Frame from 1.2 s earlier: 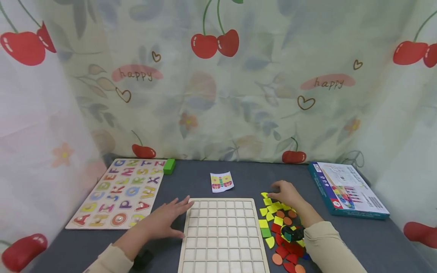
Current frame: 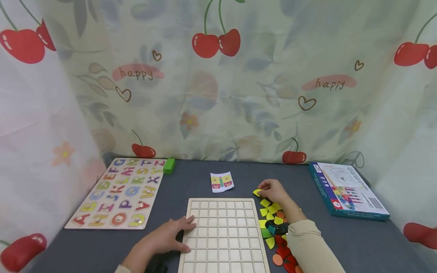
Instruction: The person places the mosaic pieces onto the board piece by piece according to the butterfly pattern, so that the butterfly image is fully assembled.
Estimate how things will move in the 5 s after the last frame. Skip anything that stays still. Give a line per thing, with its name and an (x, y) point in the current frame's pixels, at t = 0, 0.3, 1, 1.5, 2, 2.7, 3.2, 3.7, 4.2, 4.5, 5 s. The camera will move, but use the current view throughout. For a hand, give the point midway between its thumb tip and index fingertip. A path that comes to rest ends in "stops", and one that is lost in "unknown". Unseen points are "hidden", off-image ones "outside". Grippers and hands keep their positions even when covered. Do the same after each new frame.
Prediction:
yellow quarter-circle tile: (257, 193) (246, 190) (212, 195) (194, 209) (194, 213) stops
yellow square tile: (265, 202) (265, 202) (265, 202) (265, 202) (265, 202) (265, 202) (265, 202) (265, 202) (264, 202) (263, 202) (246, 197)
right hand: (257, 189) (246, 187) (213, 191) (195, 203) (195, 208) (206, 204) (236, 192) (263, 192) (265, 201) (264, 200) (247, 193)

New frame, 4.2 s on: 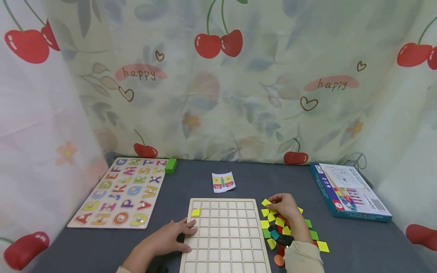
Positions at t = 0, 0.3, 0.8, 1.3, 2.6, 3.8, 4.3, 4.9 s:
yellow square tile: (266, 202) (265, 202) (248, 198) (216, 205) (205, 213) stops
yellow quarter-circle tile: (265, 212) (265, 212) (265, 212) (265, 212) hidden (264, 212) (263, 210) (239, 203)
right hand: (266, 201) (266, 200) (248, 193) (217, 200) (224, 202) (263, 211) (259, 208) (236, 201)

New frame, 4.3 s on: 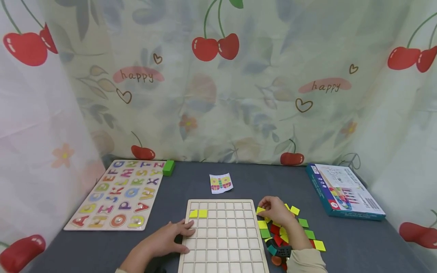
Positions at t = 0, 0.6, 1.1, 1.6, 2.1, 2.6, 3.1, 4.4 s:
yellow quarter-circle tile: (260, 210) (237, 204) (213, 212) stops
right hand: (257, 208) (233, 202) (212, 207) (210, 209) (229, 204) (264, 202) (286, 208) (287, 213)

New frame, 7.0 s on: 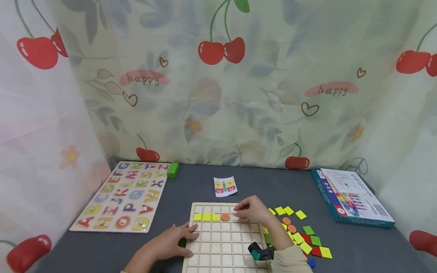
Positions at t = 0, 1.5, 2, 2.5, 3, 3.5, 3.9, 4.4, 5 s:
yellow quarter-circle tile: hidden (272, 223) (273, 222) (259, 211) (237, 213) (235, 218) stops
right hand: (234, 210) (268, 221) (269, 222) (254, 206) (236, 207) (233, 212) (240, 208) (264, 205) (269, 210)

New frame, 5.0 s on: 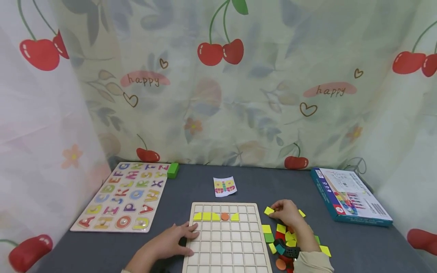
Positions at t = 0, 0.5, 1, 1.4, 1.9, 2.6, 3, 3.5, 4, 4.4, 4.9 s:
yellow square tile: (269, 212) (264, 207) (247, 215) (244, 217) stops
yellow quarter-circle tile: (272, 248) (272, 248) (272, 248) (272, 248) (272, 248) (272, 248) (273, 247) (272, 246) (271, 244) (266, 228) (256, 214)
right hand: (269, 210) (263, 203) (246, 207) (243, 211) (249, 210) (270, 235) (272, 244) (268, 243) (267, 236) (263, 221) (252, 207)

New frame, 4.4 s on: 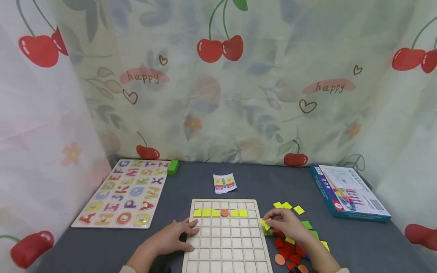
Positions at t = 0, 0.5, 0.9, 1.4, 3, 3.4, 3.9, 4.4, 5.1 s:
yellow quarter-circle tile: (266, 224) (256, 210) (253, 213) stops
yellow square tile: (265, 224) (265, 224) (265, 224) (265, 224) (260, 218) (254, 219) stops
right hand: (262, 217) (251, 204) (250, 206) (249, 209) (259, 212) (252, 213) (252, 216) (252, 216) (266, 218)

